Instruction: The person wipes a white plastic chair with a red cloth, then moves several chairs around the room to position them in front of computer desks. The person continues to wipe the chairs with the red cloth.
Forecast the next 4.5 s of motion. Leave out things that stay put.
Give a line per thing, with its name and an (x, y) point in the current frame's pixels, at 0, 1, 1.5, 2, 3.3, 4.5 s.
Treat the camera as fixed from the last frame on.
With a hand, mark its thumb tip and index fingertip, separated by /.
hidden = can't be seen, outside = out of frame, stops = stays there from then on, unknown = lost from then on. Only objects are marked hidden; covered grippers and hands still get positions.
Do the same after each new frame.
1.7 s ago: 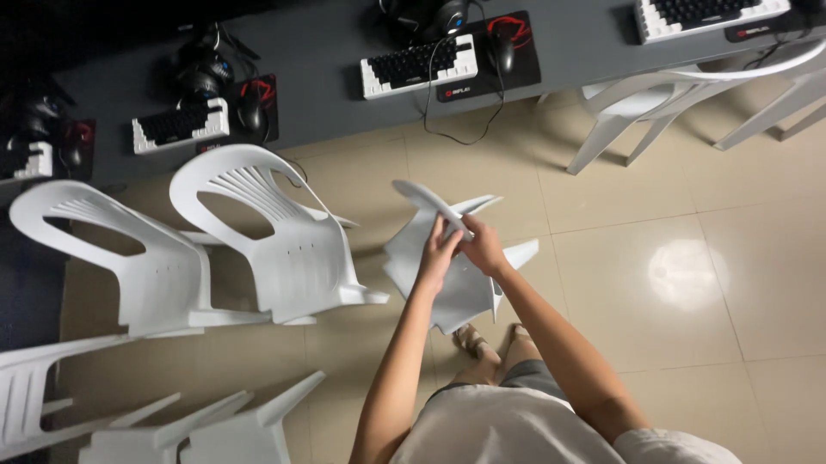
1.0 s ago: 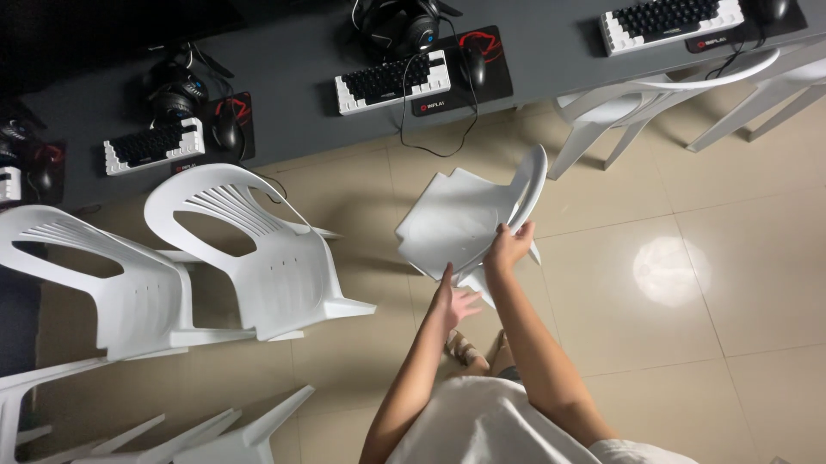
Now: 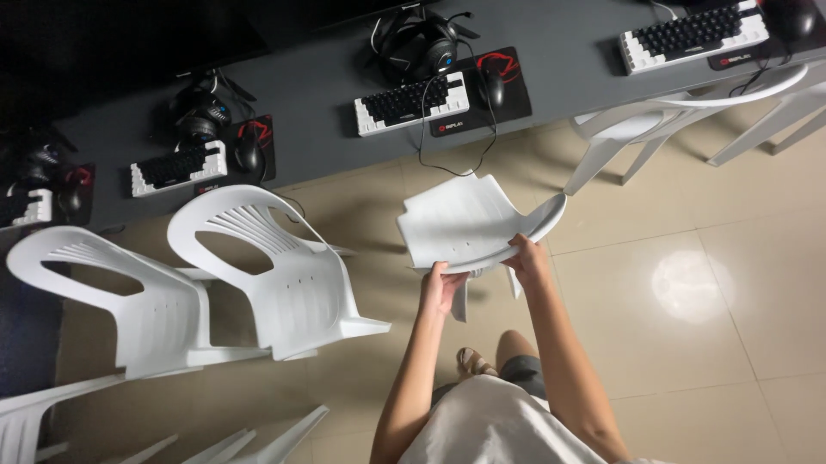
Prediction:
white plastic chair: (475, 229) (457, 166) (449, 163) (446, 161) (391, 156) hidden
left hand: (445, 262)/(455, 259) (418, 208)/(423, 206) (413, 192)/(414, 190) (410, 186)/(410, 185) (264, 309)/(271, 300) outside
right hand: (511, 239)/(508, 234) (480, 202)/(477, 198) (489, 181)/(486, 180) (486, 170)/(483, 171) (287, 286)/(285, 292) outside

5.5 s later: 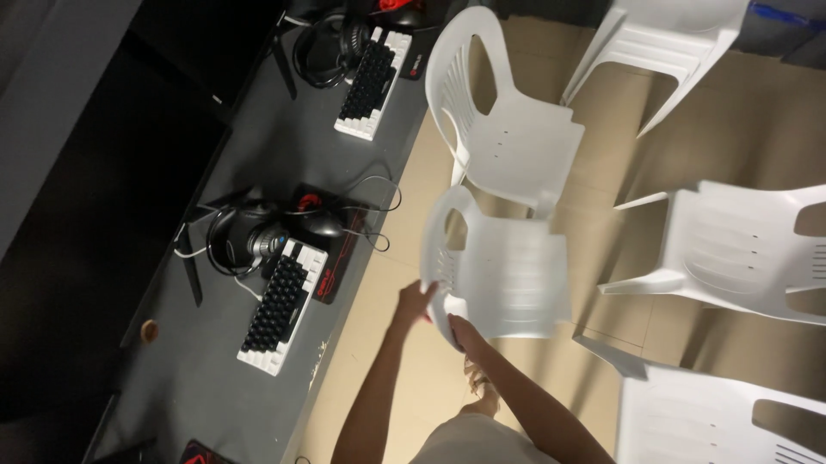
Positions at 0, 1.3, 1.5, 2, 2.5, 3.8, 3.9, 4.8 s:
white plastic chair: (490, 273) (440, 356) (405, 391) outside outside outside outside outside
left hand: (438, 283)/(432, 287) (431, 433)/(429, 417) outside/(410, 461) outside outside outside outside outside
right hand: (449, 314)/(440, 318) (459, 418)/(467, 422) (440, 447)/(454, 449) outside outside outside outside outside

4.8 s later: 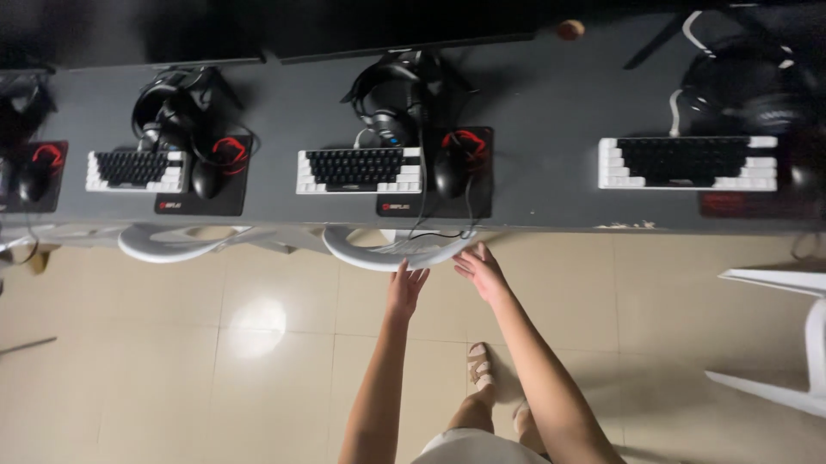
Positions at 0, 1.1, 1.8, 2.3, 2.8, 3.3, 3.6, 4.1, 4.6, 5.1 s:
left hand: (404, 261)/(405, 255) outside outside outside outside outside outside outside outside outside
right hand: (463, 252)/(470, 241) outside outside outside outside outside outside outside outside outside

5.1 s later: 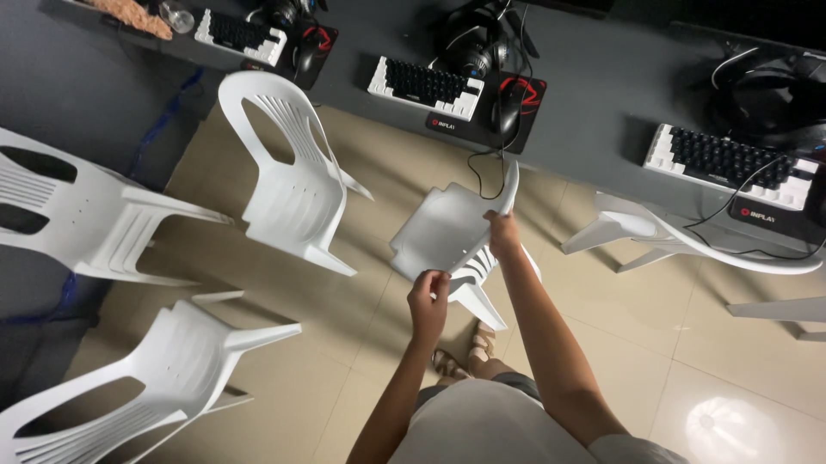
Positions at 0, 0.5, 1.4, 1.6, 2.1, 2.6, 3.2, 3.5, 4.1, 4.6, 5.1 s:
white plastic chair: (458, 238) (460, 241) (444, 198) (434, 192) (424, 177) (422, 172) (421, 159) stops
black mouse cable: (488, 171) (488, 171) (488, 171) (488, 171) (488, 171) (488, 171) (477, 140) (489, 125) (526, 35) (478, 20) (478, 20)
left hand: (447, 276)/(446, 276) (446, 254)/(456, 245) (411, 221)/(416, 219) (399, 215)/(405, 215) (390, 176)/(395, 177) (393, 166)/(397, 162) (430, 175)/(440, 183) (438, 181)/(443, 185) (434, 173)/(441, 178) (420, 171)/(419, 172) (422, 168)/(393, 181)
right hand: (488, 214)/(495, 201) (482, 213)/(485, 199) (466, 226)/(471, 224) (449, 223)/(452, 216) (454, 200)/(452, 199) (453, 188)/(455, 186) (477, 158)/(489, 160) (488, 153)/(496, 157) (537, 106)/(546, 105) (466, 147)/(468, 149) (469, 191)/(459, 202)

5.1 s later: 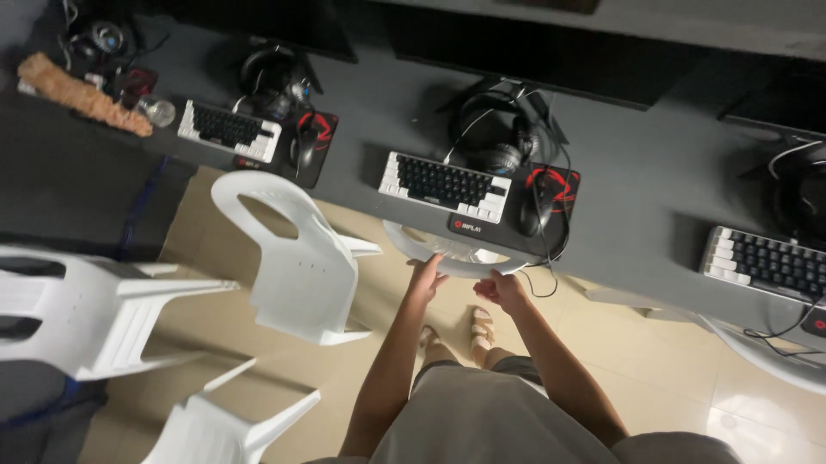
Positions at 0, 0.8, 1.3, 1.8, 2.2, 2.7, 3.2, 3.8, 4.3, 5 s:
white plastic chair: (219, 428) (219, 428) (219, 428) (219, 428) outside outside outside outside outside outside
left hand: (440, 254)/(408, 263) (328, 299)/(339, 289) (228, 429)/(232, 411) outside outside outside outside outside outside outside
right hand: (492, 268)/(481, 279) (358, 291)/(353, 295) (251, 357)/(252, 362) outside outside outside outside outside outside outside

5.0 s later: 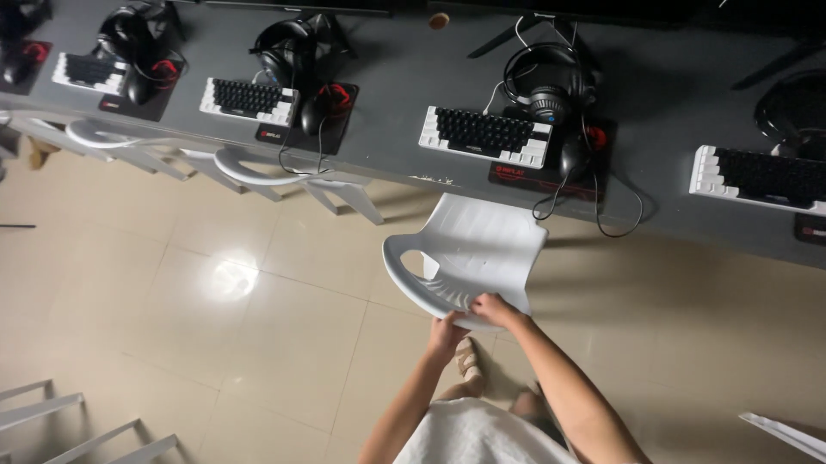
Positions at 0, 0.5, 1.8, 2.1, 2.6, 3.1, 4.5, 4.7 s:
white plastic chair: (465, 258) (483, 248) (491, 227) (494, 222) (511, 211) stops
left hand: (460, 313)/(463, 306) (470, 266)/(472, 255) (482, 227)/(486, 223) (483, 228)/(486, 225) (513, 266)/(519, 260) (619, 434)/(628, 431) outside outside
right hand: (470, 308)/(473, 310) (513, 268)/(514, 269) (530, 239)/(535, 225) (535, 239)/(532, 226) (550, 285)/(564, 266) outside outside outside

